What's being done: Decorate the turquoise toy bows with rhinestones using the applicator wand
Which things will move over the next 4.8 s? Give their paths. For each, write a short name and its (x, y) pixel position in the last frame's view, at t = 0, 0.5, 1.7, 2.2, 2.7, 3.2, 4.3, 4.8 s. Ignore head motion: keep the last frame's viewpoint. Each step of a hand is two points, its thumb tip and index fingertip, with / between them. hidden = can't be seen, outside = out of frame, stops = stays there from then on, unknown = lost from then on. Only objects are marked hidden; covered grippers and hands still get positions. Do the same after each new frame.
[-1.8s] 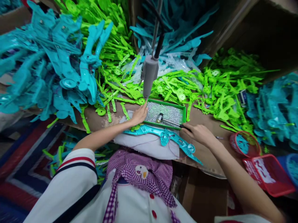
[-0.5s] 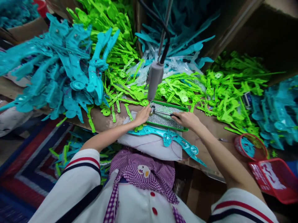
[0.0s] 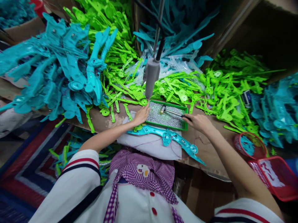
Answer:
small hammer with black grip: (177, 115) hidden (206, 131) stops
green tray of small silver pieces: (167, 116) (167, 116) (167, 116) (167, 116) (167, 115) (173, 111) (175, 109) (173, 109)
gray hanging electric applicator tool: (152, 76) (152, 76) (152, 76) (155, 79) (214, 104) (230, 118) (227, 121) (220, 121)
left hand: (149, 108)/(149, 102) (149, 108)/(149, 103) (149, 108)/(149, 102) (150, 109)/(149, 103) (149, 110)/(150, 106) (162, 104)/(158, 96) (167, 100)/(164, 88) (163, 101)/(161, 88)

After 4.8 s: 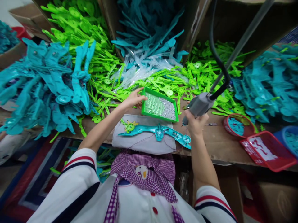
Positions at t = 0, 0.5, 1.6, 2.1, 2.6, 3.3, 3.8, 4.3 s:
green tray of small silver pieces: (160, 105) (161, 105) (156, 110) stops
gray hanging electric applicator tool: (198, 107) (198, 104) (169, 92) (137, 86) (135, 89) (135, 93) (129, 93) (129, 95)
left hand: (147, 98)/(145, 87) (148, 101)/(144, 90) (147, 106)/(145, 96) (141, 96)/(138, 92) (138, 101)/(136, 98) (140, 104)/(139, 98) (135, 104)/(138, 102) (133, 106)/(138, 104)
right hand: (184, 109)/(189, 106) (182, 109)/(187, 105) (158, 100)/(160, 94) (149, 103)/(149, 100) (154, 117)/(151, 113) (162, 122)/(159, 118) (158, 120)/(157, 118) (159, 123)/(156, 120)

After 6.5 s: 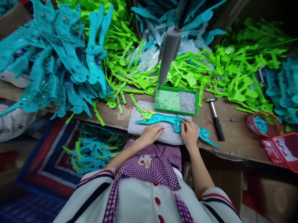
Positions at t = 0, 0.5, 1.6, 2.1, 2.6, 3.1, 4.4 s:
turquoise toy bow body: (177, 123) (179, 126) (182, 129) (183, 128) (183, 129) (177, 130) (175, 130)
lime green bow limb: (142, 110) (146, 120) (145, 125) (144, 124) (141, 121) (132, 120) (138, 117)
thin dark red string: (162, 127) (154, 133) (140, 124) (136, 129) (127, 114) (153, 135) (134, 108)
left hand: (163, 131)/(164, 130) (140, 135)/(140, 136) (134, 117)/(135, 118) (129, 132)/(130, 131) (124, 110)/(125, 111) (152, 134)/(153, 133) (135, 111)/(138, 106)
right hand: (182, 124)/(181, 122) (184, 128)/(184, 125) (188, 131)/(187, 127) (188, 131)/(187, 128) (187, 132)/(187, 128) (156, 138)/(152, 125) (139, 109)/(141, 111)

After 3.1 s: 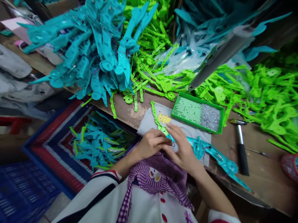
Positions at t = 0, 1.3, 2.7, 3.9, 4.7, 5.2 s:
lime green bow limb: (158, 121) (155, 120) (157, 120) (153, 112) (157, 122) (157, 122)
thin dark red string: (171, 145) (153, 108) (156, 111) (154, 113) (157, 116) (156, 116)
left hand: (167, 142)/(168, 141) (151, 112)/(155, 108) (153, 111)/(155, 109) stops
right hand: (171, 148)/(171, 132) (156, 111)/(157, 114) (158, 113)/(158, 114) (153, 118)/(152, 118) (160, 123)/(160, 124) (159, 121)/(161, 124)

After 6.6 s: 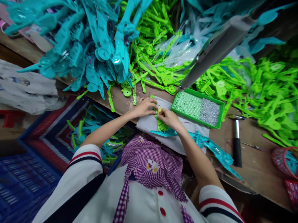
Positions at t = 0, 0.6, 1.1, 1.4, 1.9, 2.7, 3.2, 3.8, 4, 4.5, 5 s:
thin dark red string: (157, 111) (159, 119) (164, 122) (164, 124) (167, 126) (171, 128) (174, 128) (181, 131) (180, 131) (182, 131) hidden
left hand: (155, 113)/(157, 108) (157, 115)/(157, 111) (158, 120)/(157, 111) (157, 120)/(157, 111) (158, 119)/(158, 111) (168, 135)/(172, 132) (168, 135)/(171, 132) (170, 134)/(172, 133) (169, 134)/(172, 132) (173, 128)/(177, 120) (161, 64)/(162, 67)
right hand: (159, 116)/(159, 117) (164, 127)/(159, 122) (169, 127)/(165, 125) (173, 130)/(166, 127) (174, 133)/(169, 131) (177, 131)/(172, 129) (177, 130)/(176, 131) (186, 132)/(185, 134) (186, 131)/(186, 134) (187, 133)/(187, 130) (178, 145)/(176, 143)

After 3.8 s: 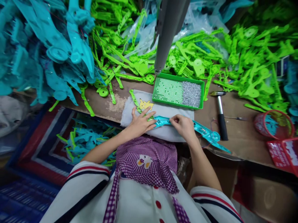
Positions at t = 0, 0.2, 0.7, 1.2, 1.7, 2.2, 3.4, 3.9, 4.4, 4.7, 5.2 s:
lime green bow limb: (139, 108) (138, 108) (128, 112) (128, 112) (128, 112) (128, 112) (142, 111) (144, 112) (141, 112) stops
translucent white plastic piece: hidden hidden hidden hidden (115, 108) (161, 112) (122, 114) (124, 115) (125, 113) (126, 114) (121, 108)
left hand: (155, 125)/(158, 123) (155, 125)/(157, 123) (154, 119)/(158, 110) (131, 54)/(134, 56) (113, 118)/(117, 113) (147, 103)/(140, 81) (123, 115)/(122, 111) (126, 118)/(126, 113) (129, 117)/(128, 113) (125, 114)/(126, 114) (126, 113)/(124, 106)
right hand: (171, 120)/(171, 122) (172, 119)/(172, 121) (169, 120)/(169, 118) (162, 135)/(160, 133) (162, 127)/(155, 129) (162, 128)/(164, 117) (136, 105)/(138, 102) (135, 104)/(139, 101) (137, 111)/(139, 106) (77, 190)/(69, 182) (152, 130)/(149, 125)

